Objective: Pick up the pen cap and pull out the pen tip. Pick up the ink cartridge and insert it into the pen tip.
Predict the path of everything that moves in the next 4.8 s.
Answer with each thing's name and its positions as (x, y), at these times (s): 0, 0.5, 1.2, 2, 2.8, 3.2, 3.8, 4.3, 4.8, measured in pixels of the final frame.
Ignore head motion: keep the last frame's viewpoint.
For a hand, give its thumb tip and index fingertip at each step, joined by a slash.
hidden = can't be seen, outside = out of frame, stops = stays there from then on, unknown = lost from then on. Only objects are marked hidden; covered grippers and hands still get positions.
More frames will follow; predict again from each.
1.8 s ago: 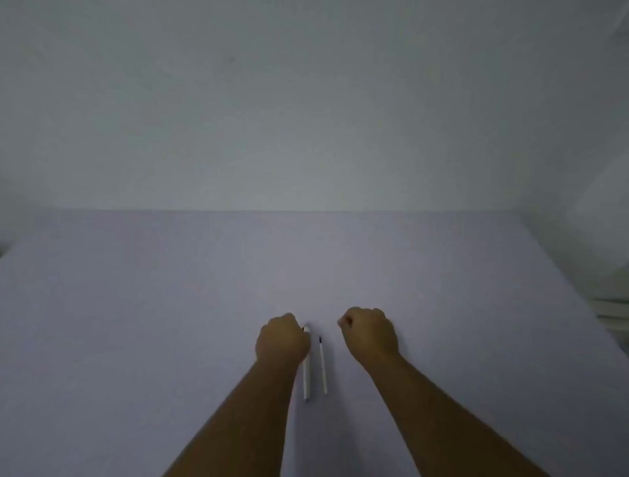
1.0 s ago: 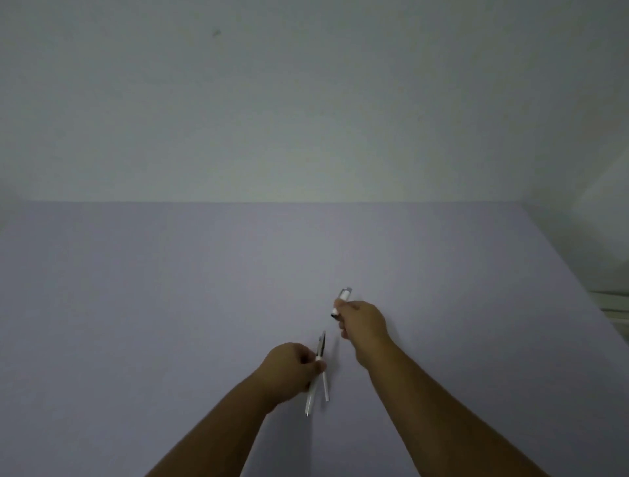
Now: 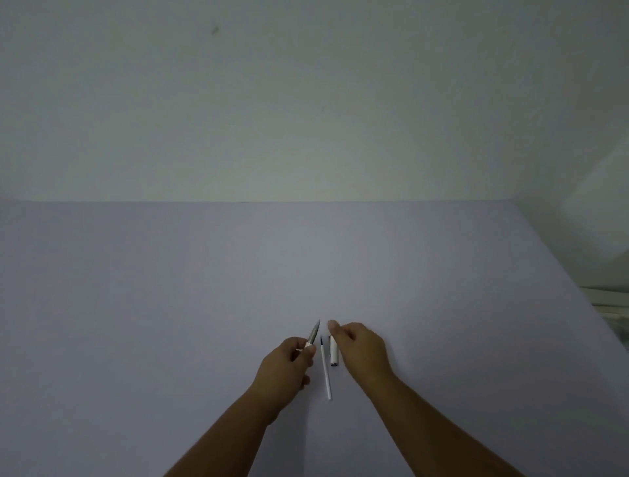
white pen barrel: (305, 358) (310, 354) (310, 352) (335, 348) (331, 342) (330, 339) (301, 371) (305, 368) (312, 365)
silver pen tip section: (314, 331) (324, 339) (322, 345) (348, 335) (344, 327) (358, 297) (346, 349) stops
clear ink cartridge with dark ink: hidden hidden hidden hidden hidden (356, 329) (314, 324) (317, 325) (362, 333)
left hand: (310, 341)/(314, 347) (317, 336)/(324, 355) (316, 339)/(320, 356) (335, 333)/(342, 352) (330, 328)/(339, 343) (329, 324)/(343, 325) (304, 339)/(314, 335) (307, 341)/(318, 335) (314, 342)/(319, 334)
right hand: (330, 321)/(336, 342) (322, 321)/(324, 336) (323, 336)/(324, 337) (344, 321)/(346, 330) (340, 319)/(335, 314) (349, 299)/(351, 284) (347, 350)/(348, 344) (341, 321)/(340, 326) (360, 318)/(359, 331)

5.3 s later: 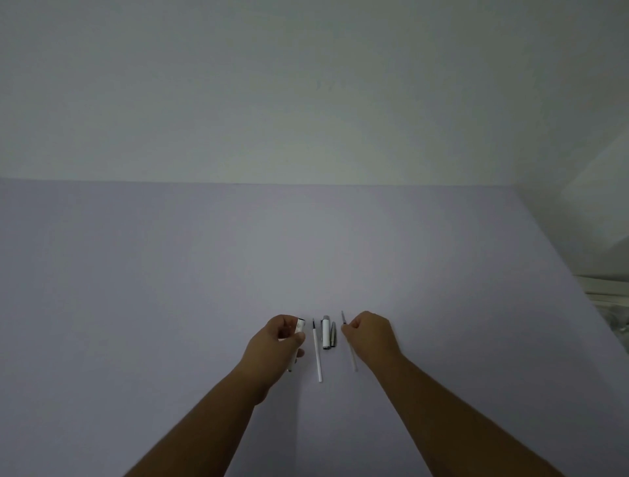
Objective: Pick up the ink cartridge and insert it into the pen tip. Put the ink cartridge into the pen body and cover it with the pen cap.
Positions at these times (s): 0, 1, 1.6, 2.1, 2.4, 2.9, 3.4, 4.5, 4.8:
white pen barrel: (296, 342) (293, 344) (308, 333) (296, 332) (296, 333) (298, 332) (304, 328) (318, 310) (325, 304)
silver pen tip section: (333, 334) (333, 334) (333, 334) (333, 334) (336, 331) (336, 275) (340, 275) (350, 293) (358, 284)
white ink cartridge: (317, 351) (323, 307) (325, 312) (307, 307) (308, 308) (312, 308) (319, 302) hidden hidden
left hand: (300, 330)/(302, 325) (300, 340)/(302, 338) (318, 328)/(319, 326) (302, 325)/(306, 316) (303, 326)/(306, 316) (305, 324)/(309, 315) (311, 320)/(315, 308) (328, 305)/(332, 305) (334, 300)/(339, 304)
right hand: (345, 323)/(352, 338) (316, 317)/(315, 321) (324, 302)/(322, 308) (336, 323)/(345, 332) (340, 325)/(345, 332) (334, 271)/(329, 270) (340, 272)/(338, 268) (334, 277)/(341, 293) (338, 275)/(348, 292)

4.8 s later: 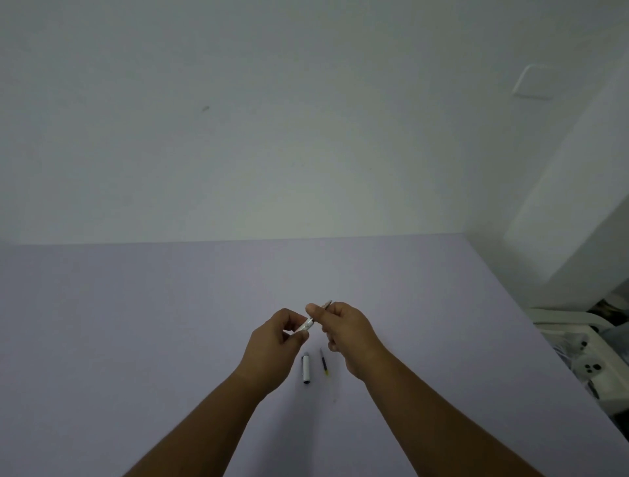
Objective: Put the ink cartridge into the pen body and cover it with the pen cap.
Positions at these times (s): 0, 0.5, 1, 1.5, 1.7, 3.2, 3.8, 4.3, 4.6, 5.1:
white pen barrel: (298, 330) (298, 327) (297, 325) (297, 327) (298, 327) (294, 326) (271, 353) (279, 357) (286, 360) (289, 358)
white pen cap with clip: (306, 368) (306, 368) (306, 368) (306, 368) (306, 368) (306, 368) (304, 360) (307, 287) (303, 297) (298, 308)
silver pen tip section: (321, 311) (320, 311) (320, 307) (320, 312) (325, 309) (314, 309) (273, 316) (286, 318) (296, 322) hidden
left hand: (305, 327)/(308, 328) (306, 323)/(308, 324) (303, 320)/(306, 323) (305, 322)/(307, 325) (305, 322)/(307, 324) (298, 325)/(304, 320) (272, 342)/(280, 338) (281, 345)/(289, 345) (289, 348)/(298, 345) (291, 342)/(301, 340)
right hand: (306, 306)/(316, 320) (313, 299)/(315, 313) (315, 306)/(309, 306) (310, 300)/(315, 317) (312, 304)/(313, 317) (307, 301)/(305, 302) (303, 359)/(310, 353) (305, 286)/(302, 284) (300, 296)/(297, 293) (291, 308)/(292, 307)

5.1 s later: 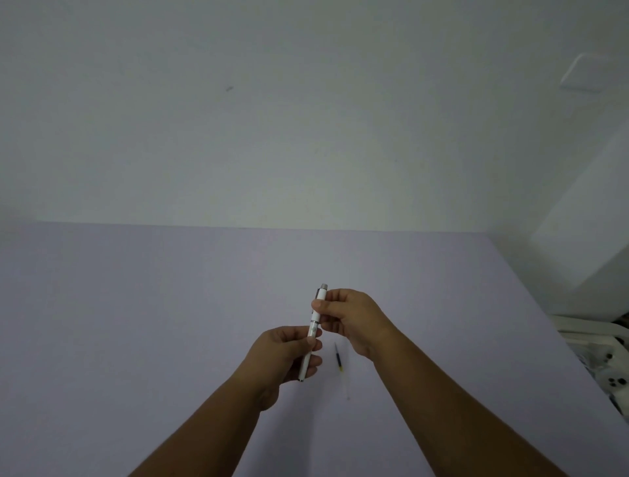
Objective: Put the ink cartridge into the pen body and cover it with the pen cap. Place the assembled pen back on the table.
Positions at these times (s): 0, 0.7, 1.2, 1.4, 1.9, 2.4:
white pen barrel: (308, 354) (317, 379) stops
white pen cap with clip: (319, 303) (318, 340) (319, 345) stops
left hand: (310, 338)/(320, 336) (318, 365)/(316, 362) (319, 368)/(318, 364) (319, 367)/(316, 364) stops
right hand: (311, 303)/(313, 302) (344, 369)/(348, 361) (347, 374)/(341, 369) (343, 373)/(338, 368) (336, 373)/(335, 366) (333, 373)/(335, 365)

